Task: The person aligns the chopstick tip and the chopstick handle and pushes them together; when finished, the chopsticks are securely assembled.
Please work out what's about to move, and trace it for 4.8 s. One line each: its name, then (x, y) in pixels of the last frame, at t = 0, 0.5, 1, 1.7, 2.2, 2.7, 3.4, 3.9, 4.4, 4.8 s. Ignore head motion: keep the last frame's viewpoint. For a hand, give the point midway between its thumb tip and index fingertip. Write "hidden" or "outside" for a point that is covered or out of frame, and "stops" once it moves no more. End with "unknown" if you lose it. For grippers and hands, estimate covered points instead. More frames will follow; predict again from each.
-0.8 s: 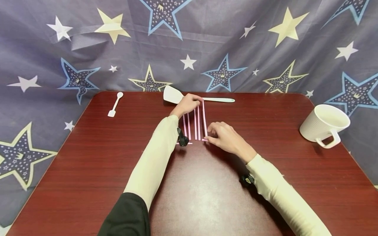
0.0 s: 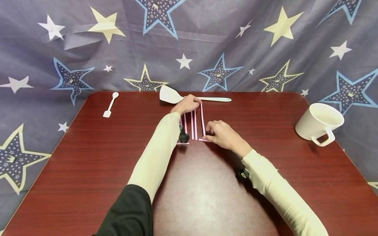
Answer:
pink chopstick handle: (203, 140) (203, 140) (203, 140) (208, 142) stops
left hand: (196, 103) (196, 101) (186, 109) (169, 139) (166, 144) (164, 145) (163, 145) (163, 145) (163, 143) (161, 143)
right hand: (202, 134) (203, 135) (208, 140) (207, 140) (209, 142) (209, 143) (209, 144) (210, 144) stops

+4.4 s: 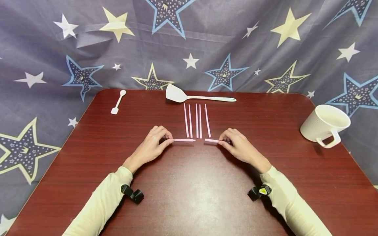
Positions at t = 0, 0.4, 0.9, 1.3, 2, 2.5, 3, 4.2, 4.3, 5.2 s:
pink chopstick tip: (182, 140) (182, 139) (183, 140) (185, 141) (185, 141) (185, 141) (185, 141) (185, 139) (185, 139) (190, 125)
pink chopstick handle: (217, 141) (218, 139) (215, 142) (213, 142) (212, 143) (211, 143) (211, 143) (208, 144) (208, 146) (198, 153)
left hand: (169, 140) (167, 140) (168, 140) (168, 141) (169, 141) (169, 141) (169, 141) (170, 137) (170, 134) (186, 118)
right hand: (215, 142) (217, 140) (215, 143) (214, 143) (213, 144) (213, 144) (212, 143) (210, 146) (208, 148) (193, 157)

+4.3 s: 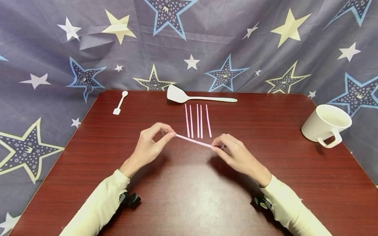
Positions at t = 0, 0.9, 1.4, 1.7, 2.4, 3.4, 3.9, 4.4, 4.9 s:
pink chopstick tip: (186, 138) (190, 125) (194, 123) (195, 123) (196, 122) (196, 123) (197, 122) (196, 121) (195, 118)
pink chopstick handle: (208, 146) (198, 152) (198, 152) (198, 152) (199, 152) (199, 153) (199, 153) (197, 151) (197, 147)
left hand: (171, 133) (186, 118) (191, 117) (192, 117) (193, 118) (193, 120) (193, 119) (193, 111) (193, 107)
right hand: (209, 148) (193, 157) (193, 155) (193, 155) (194, 154) (194, 154) (194, 153) (192, 154) (194, 158)

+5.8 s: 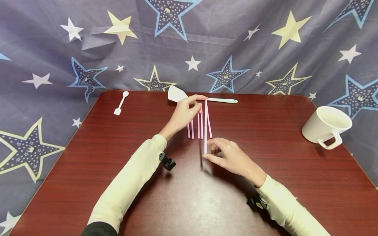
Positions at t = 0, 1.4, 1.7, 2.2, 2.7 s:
pink chopstick tip: (206, 114) (215, 111) (214, 113) stops
pink chopstick handle: (206, 141) (216, 130) stops
left hand: (201, 102) (209, 102) (208, 104) stops
right hand: (202, 150) (213, 138) (212, 137) stops

